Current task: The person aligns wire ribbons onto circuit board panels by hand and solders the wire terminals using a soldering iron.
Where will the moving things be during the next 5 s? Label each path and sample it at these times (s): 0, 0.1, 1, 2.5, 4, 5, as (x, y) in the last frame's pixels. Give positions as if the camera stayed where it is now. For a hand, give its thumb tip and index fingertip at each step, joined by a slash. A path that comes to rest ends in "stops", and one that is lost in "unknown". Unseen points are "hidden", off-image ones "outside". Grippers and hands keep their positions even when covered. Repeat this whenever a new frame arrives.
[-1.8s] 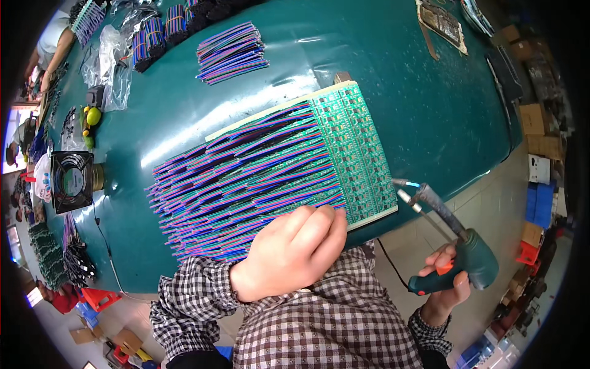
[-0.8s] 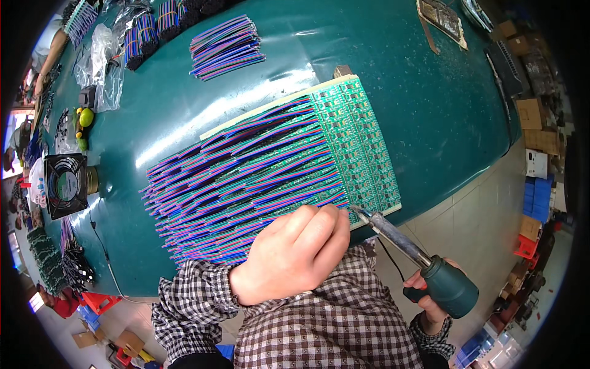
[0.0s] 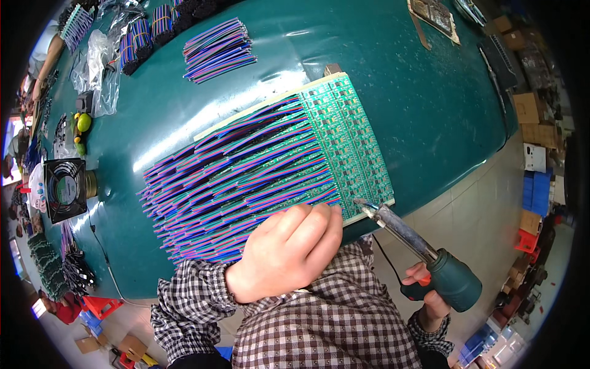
right hand: (431, 296)/(417, 265) (433, 295)/(418, 264) (412, 301)/(418, 268) (403, 303)/(422, 266) (414, 300)/(409, 278) (401, 303)/(427, 261)

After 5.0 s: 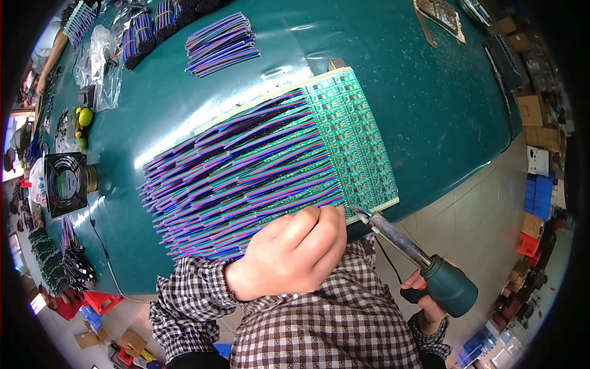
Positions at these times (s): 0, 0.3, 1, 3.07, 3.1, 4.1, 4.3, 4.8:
green soldering gun: (442, 276) (443, 275) (458, 262) (485, 221) (485, 219) (481, 204) (481, 205) (484, 191)
multicolored wire ribbon: (337, 206) (338, 206) (338, 206) (310, 213) (307, 218) (316, 217) (316, 217) (292, 241)
left hand: (321, 231)/(339, 212) (320, 229)/(337, 214) (321, 225)/(338, 212) (312, 253)/(330, 237) (309, 263)/(324, 248) (311, 231)/(342, 217) (310, 234)/(341, 219) (232, 117)/(235, 98)
right hand: (403, 304)/(429, 262) (404, 304)/(427, 263) (441, 294)/(432, 258) (481, 248)/(462, 209) (483, 245)/(463, 208) (488, 224)/(461, 202) (488, 225)/(461, 202) (489, 203)/(464, 188)

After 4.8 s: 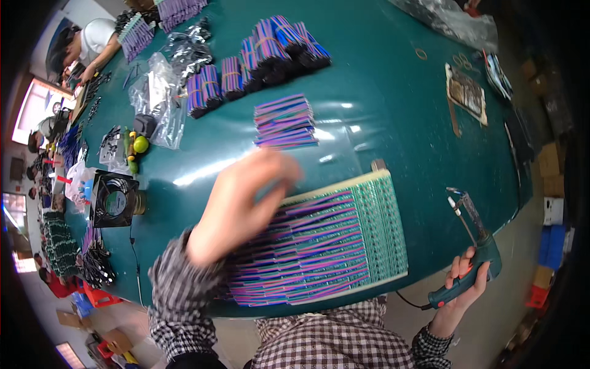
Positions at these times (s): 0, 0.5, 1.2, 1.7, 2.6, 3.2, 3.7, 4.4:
green soldering gun: (485, 253) (484, 247) (482, 270) (459, 313) (439, 325) stops
multicolored wire ribbon: hidden (294, 146) (361, 265) (362, 271) stops
left hand: (293, 194)/(298, 181) (288, 146)/(287, 139) (353, 292)/(368, 273) stops
right hand: (488, 263)/(469, 251) (487, 257)/(467, 248) (485, 288)/(465, 266) (446, 338)/(440, 304) (405, 346)/(424, 321) (410, 349)/(426, 316) (419, 342)/(416, 326) (403, 347)/(427, 314)

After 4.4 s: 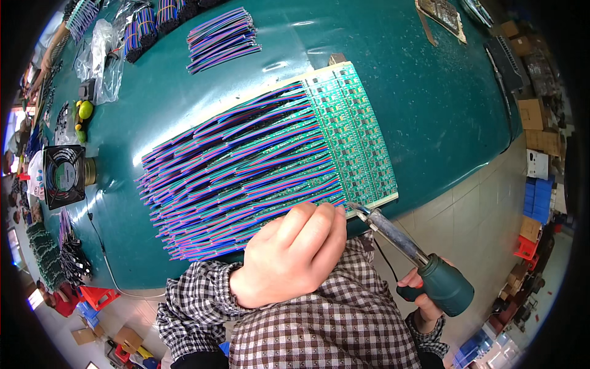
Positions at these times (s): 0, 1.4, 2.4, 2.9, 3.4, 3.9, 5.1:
green soldering gun: (438, 275) (442, 277) (436, 277) (441, 277) (439, 277) (437, 277) (453, 257)
right hand: (397, 304)/(422, 263) (403, 305)/(427, 262) (396, 306)/(420, 265) (420, 301)/(415, 274) (416, 303)/(412, 277) (414, 302)/(412, 274) (439, 286)/(424, 250)

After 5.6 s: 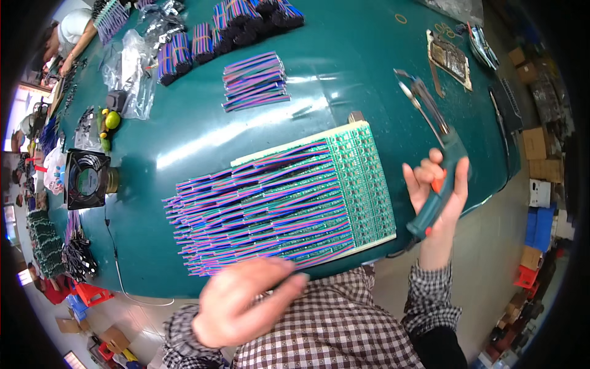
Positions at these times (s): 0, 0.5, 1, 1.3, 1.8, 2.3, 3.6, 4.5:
green soldering gun: (453, 152) (433, 131) (426, 131) (443, 127) (449, 132) (450, 133) (487, 189) (458, 219)
green circuit board panel with wires: (310, 202) (314, 199) (306, 206) (311, 216) stops
multicolored wire ribbon: hidden hidden hidden hidden (262, 100) (222, 94) (335, 142) (321, 154)
left hand: (287, 289)/(300, 274) (309, 266)/(309, 218) (292, 262)/(286, 209) (226, 143)/(228, 120) (259, 102)/(254, 95) (222, 100)/(225, 88) (325, 168)/(338, 140) (325, 170)/(341, 145)
right hand: (466, 156)/(436, 153) (451, 136)/(418, 136) (443, 133)/(416, 135) (455, 133)/(433, 132) (459, 139)/(435, 135) (461, 139)/(437, 135) (491, 205)/(463, 186) (434, 246)/(431, 218)

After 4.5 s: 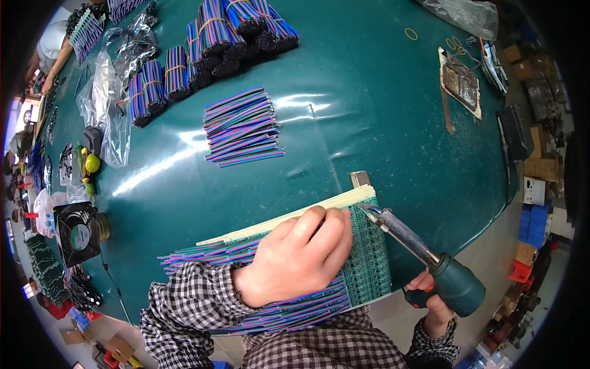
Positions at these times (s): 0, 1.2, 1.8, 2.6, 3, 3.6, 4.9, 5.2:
right hand: (425, 303)/(427, 268) (419, 303)/(438, 256) (412, 306)/(431, 262) (414, 306)/(427, 267) (422, 304)/(431, 262) (413, 308)/(434, 262) (417, 307)/(428, 268) (433, 300)/(424, 265)

